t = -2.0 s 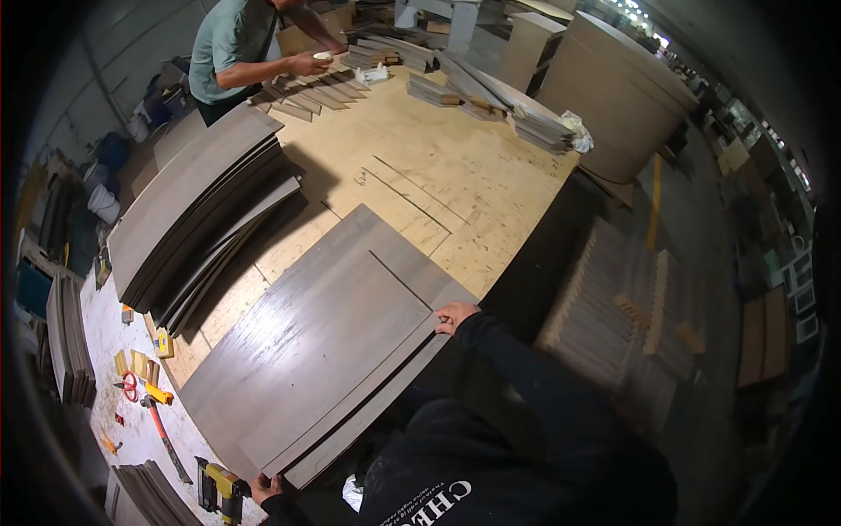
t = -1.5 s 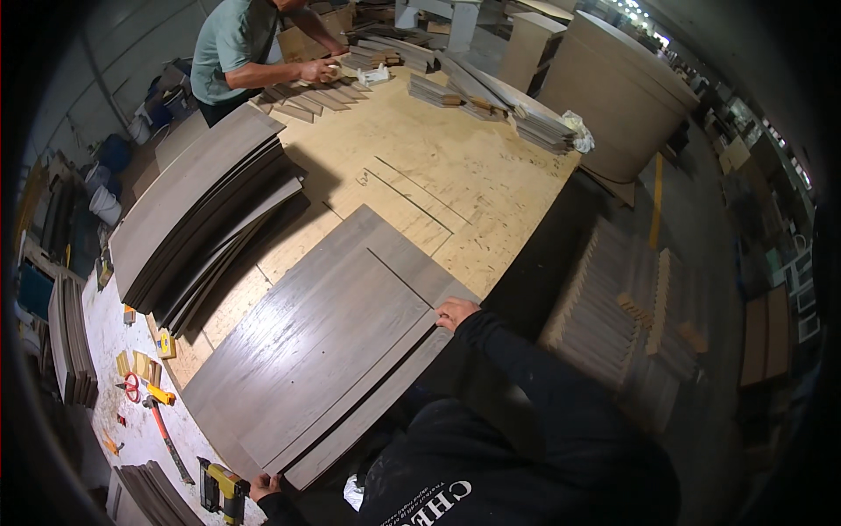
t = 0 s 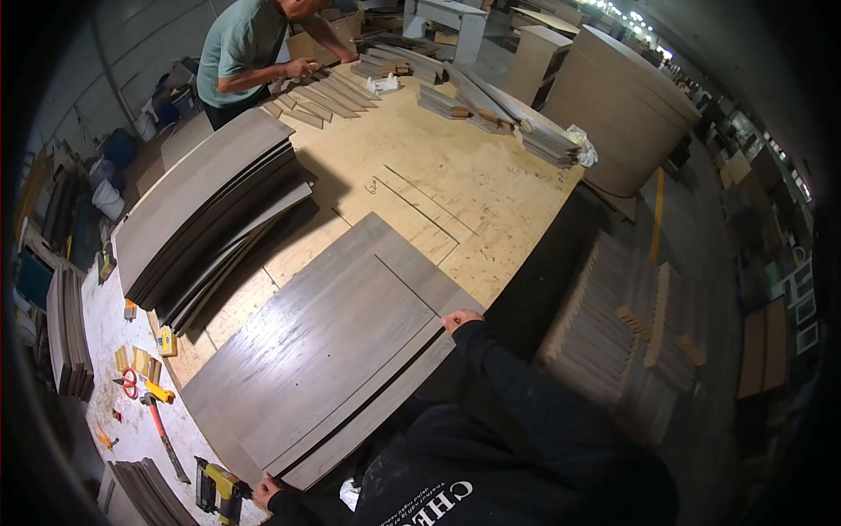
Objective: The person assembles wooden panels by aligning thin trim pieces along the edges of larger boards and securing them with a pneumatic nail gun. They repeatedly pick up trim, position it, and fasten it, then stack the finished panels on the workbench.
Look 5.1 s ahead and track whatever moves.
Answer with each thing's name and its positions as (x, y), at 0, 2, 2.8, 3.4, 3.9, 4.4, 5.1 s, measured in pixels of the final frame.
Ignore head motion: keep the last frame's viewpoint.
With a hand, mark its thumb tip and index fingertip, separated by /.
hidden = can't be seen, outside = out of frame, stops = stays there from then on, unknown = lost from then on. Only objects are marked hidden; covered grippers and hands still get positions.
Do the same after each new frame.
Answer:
grey wood-grain door panel: (323, 356) (324, 349) (329, 351) (321, 361) (319, 354) (325, 358) (307, 385)
left hand: (262, 471)/(272, 481) (267, 465)/(265, 468) (251, 419)/(234, 416) (416, 366)/(394, 339) (422, 359)/(400, 333) (433, 349)/(418, 325) (340, 427)/(306, 415)
right hand: (443, 320)/(449, 321) (442, 310)/(447, 308) (400, 278)/(404, 267) (341, 283)/(348, 278) (349, 273)/(354, 270) (364, 265)/(367, 263) (277, 332)/(281, 327)

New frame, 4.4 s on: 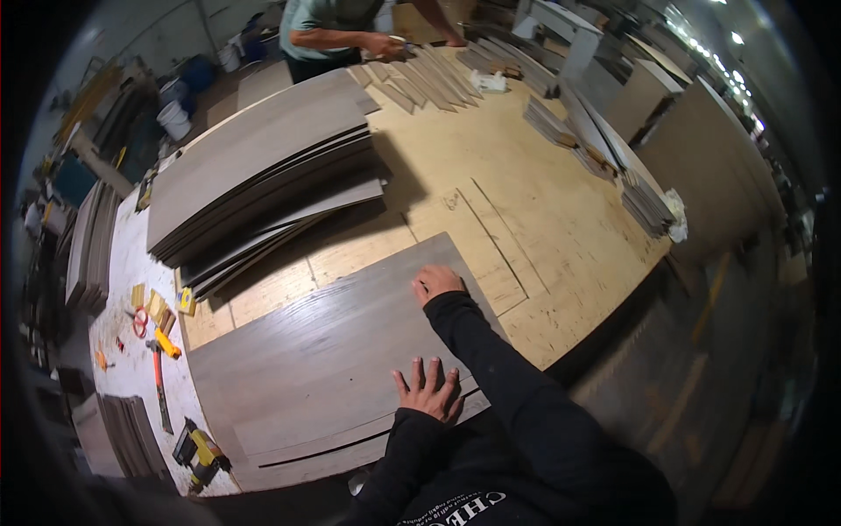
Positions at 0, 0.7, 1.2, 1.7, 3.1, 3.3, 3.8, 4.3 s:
grey wood-grain door panel: (346, 372) (326, 381) (318, 373) (317, 380) (312, 398) (315, 401) (350, 381) (355, 362)
left hand: (460, 400)/(454, 371) (337, 441)/(307, 420) (337, 438)/(304, 416) (337, 442)/(306, 420) (307, 448)/(301, 435) (324, 452)/(306, 435) (288, 426)/(277, 409) (350, 295)/(346, 295)
right hand: (418, 285)/(422, 283) (303, 326)/(308, 321) (264, 333)/(272, 330) (263, 340)/(270, 337) (236, 350)/(244, 351) (238, 355)/(242, 353) (357, 429)/(351, 396) (445, 397)/(448, 373)

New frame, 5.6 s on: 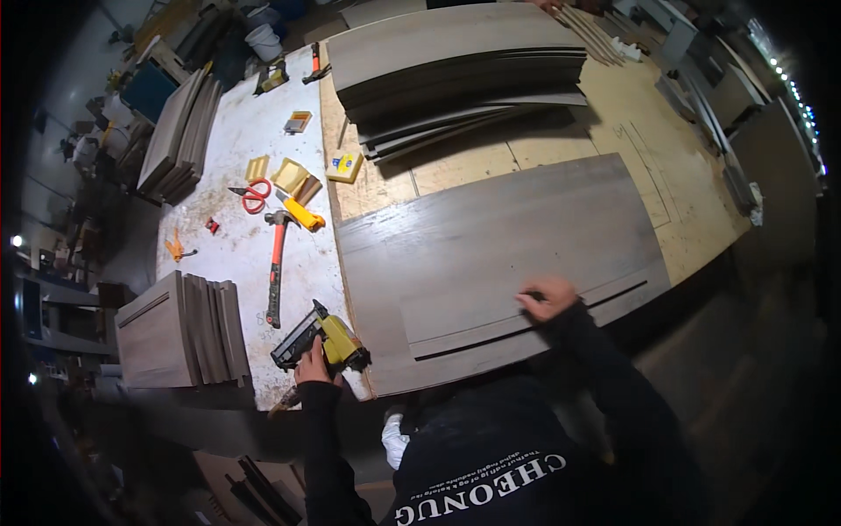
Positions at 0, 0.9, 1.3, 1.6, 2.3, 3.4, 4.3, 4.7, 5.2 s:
yellow pneumatic nail gun: (323, 347) (377, 379) (384, 379) (388, 380) (380, 372) (371, 356) (354, 297) (345, 259) (341, 256)
left hand: (336, 375)/(314, 337) (374, 401)/(370, 379) (380, 399)/(376, 375) (383, 398)/(378, 375) (376, 387)/(370, 373) (371, 371)/(364, 353) (364, 313)/(356, 290) (353, 275)/(346, 255) (350, 271)/(348, 249)
right hand: (525, 296)/(529, 292) (442, 267)/(446, 245) (441, 267)/(445, 245) (439, 267)/(445, 245) (440, 266)/(445, 245) (439, 268)/(445, 248) (444, 264)/(454, 266) stops

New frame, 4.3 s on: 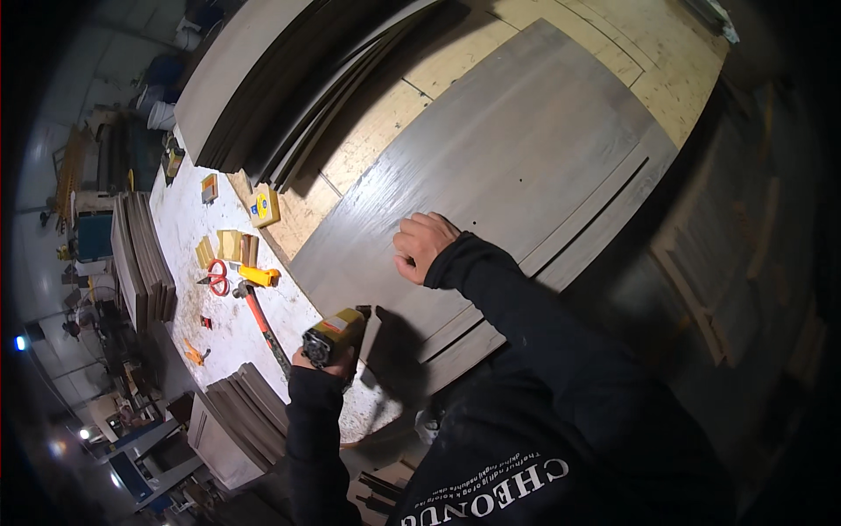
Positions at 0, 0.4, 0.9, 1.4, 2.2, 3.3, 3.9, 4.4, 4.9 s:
yellow pneumatic nail gun: (336, 337) (313, 299) (309, 298) (309, 291) (299, 283) (480, 363) (450, 369) (501, 334) (527, 306)
left hand: (351, 350)/(335, 328) (326, 313)/(312, 295) (323, 309)/(311, 288) (318, 304)/(312, 283) (318, 295)/(309, 272) (511, 357)/(478, 355) (469, 358)/(447, 349) (527, 334)/(493, 327) (552, 305)/(522, 300)
right hand: (403, 255)/(414, 253) (404, 257)/(411, 252) (403, 257)/(412, 253) (403, 256)/(413, 252) (402, 256)/(414, 254) (598, 146)/(585, 102) (605, 140)/(594, 127) stops

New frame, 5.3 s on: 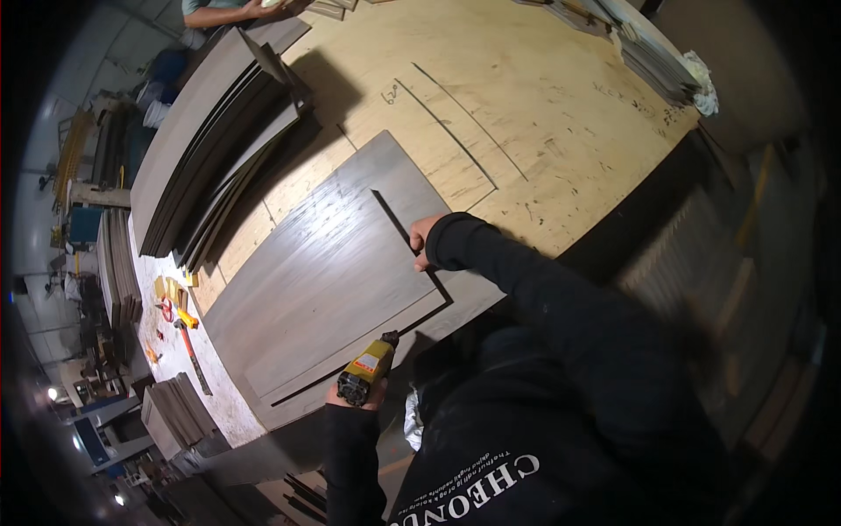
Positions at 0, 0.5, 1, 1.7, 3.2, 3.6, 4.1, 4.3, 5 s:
yellow pneumatic nail gun: (368, 368) (385, 353) (393, 347) (401, 337) (408, 330) (410, 334) (374, 287) (370, 287) (333, 239)
left hand: (383, 382)/(368, 367) (400, 366)/(385, 353) (409, 360)/(392, 348) (413, 355)/(396, 338) (421, 345)/(400, 326) (419, 347)/(401, 336) (390, 298)/(373, 295) (388, 297)/(371, 293) (352, 254)/(340, 241)
right hand: (419, 269)/(421, 247) (419, 273)/(420, 250) (418, 274)/(420, 252) (417, 275)/(418, 252) (370, 213)/(363, 192) (372, 212)/(370, 201) (372, 211)/(371, 203) (371, 212)/(370, 205) (394, 241)/(386, 203)

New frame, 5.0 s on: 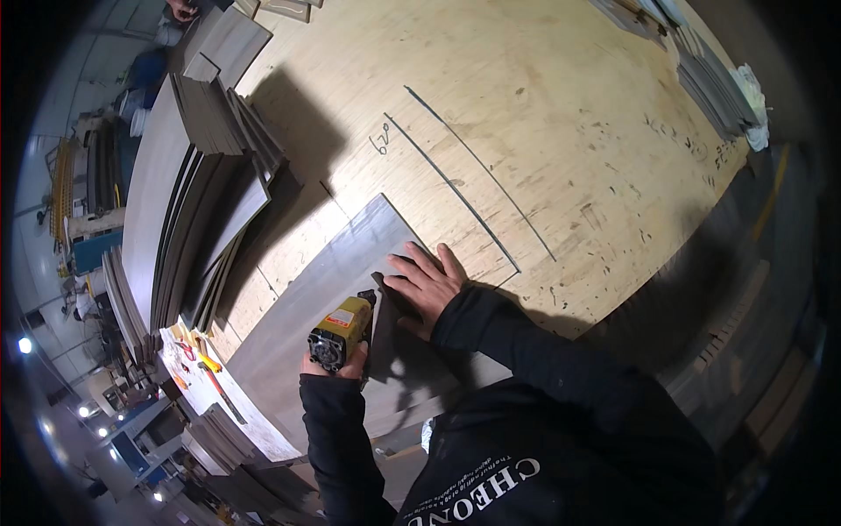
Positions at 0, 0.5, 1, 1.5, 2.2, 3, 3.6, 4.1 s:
yellow pneumatic nail gun: (342, 331) (337, 329) (336, 319) (285, 370) (293, 358) (262, 372) (261, 360) (245, 395)
left hand: (363, 349)/(349, 329) (352, 341)/(341, 320) (349, 332)/(341, 319) (303, 376)/(297, 370) (310, 365)/(305, 359) (273, 382)/(268, 373) (268, 373)/(263, 357) (256, 402)/(250, 393)
right hand: (407, 320)/(393, 278) (408, 320)/(394, 278) (407, 320)/(395, 280) (411, 318)/(397, 279) (411, 316)/(400, 280) (428, 309)/(426, 277) (429, 318)/(434, 293) (437, 316)/(441, 291)

